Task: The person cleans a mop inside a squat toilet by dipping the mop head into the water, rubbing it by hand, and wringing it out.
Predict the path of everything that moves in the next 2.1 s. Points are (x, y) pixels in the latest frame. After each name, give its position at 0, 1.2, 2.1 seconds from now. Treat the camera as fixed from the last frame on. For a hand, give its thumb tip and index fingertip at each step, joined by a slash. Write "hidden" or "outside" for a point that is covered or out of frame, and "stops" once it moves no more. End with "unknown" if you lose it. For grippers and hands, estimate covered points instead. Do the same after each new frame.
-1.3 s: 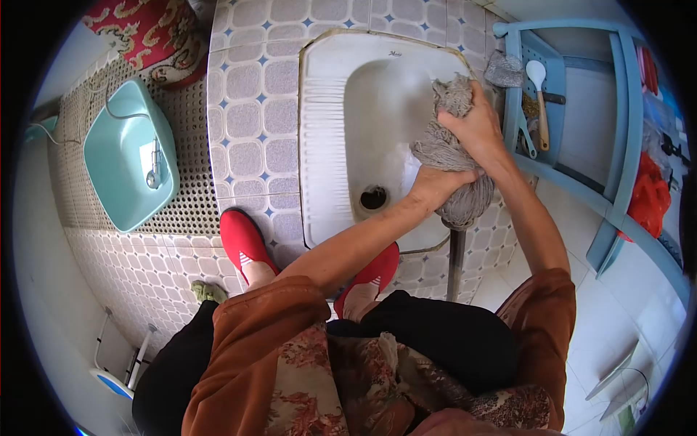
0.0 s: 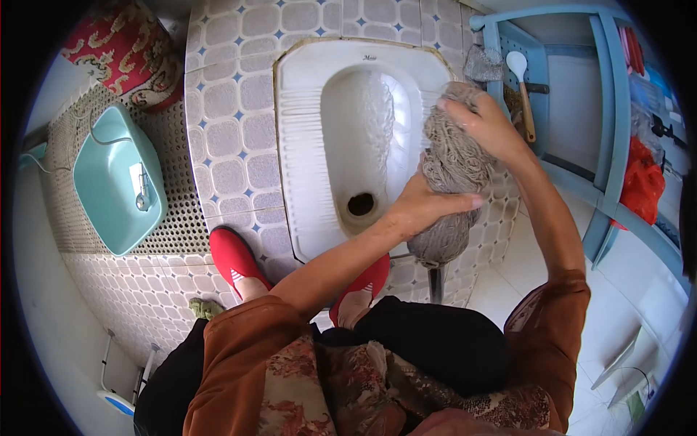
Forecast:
grey string mop: (452, 180) (453, 173) (422, 150)
left hand: (478, 202)/(454, 162) (449, 158)/(457, 168) (449, 196)/(418, 161)
right hand: (443, 104)/(446, 96) (478, 125)/(449, 103) (429, 103)/(433, 90)

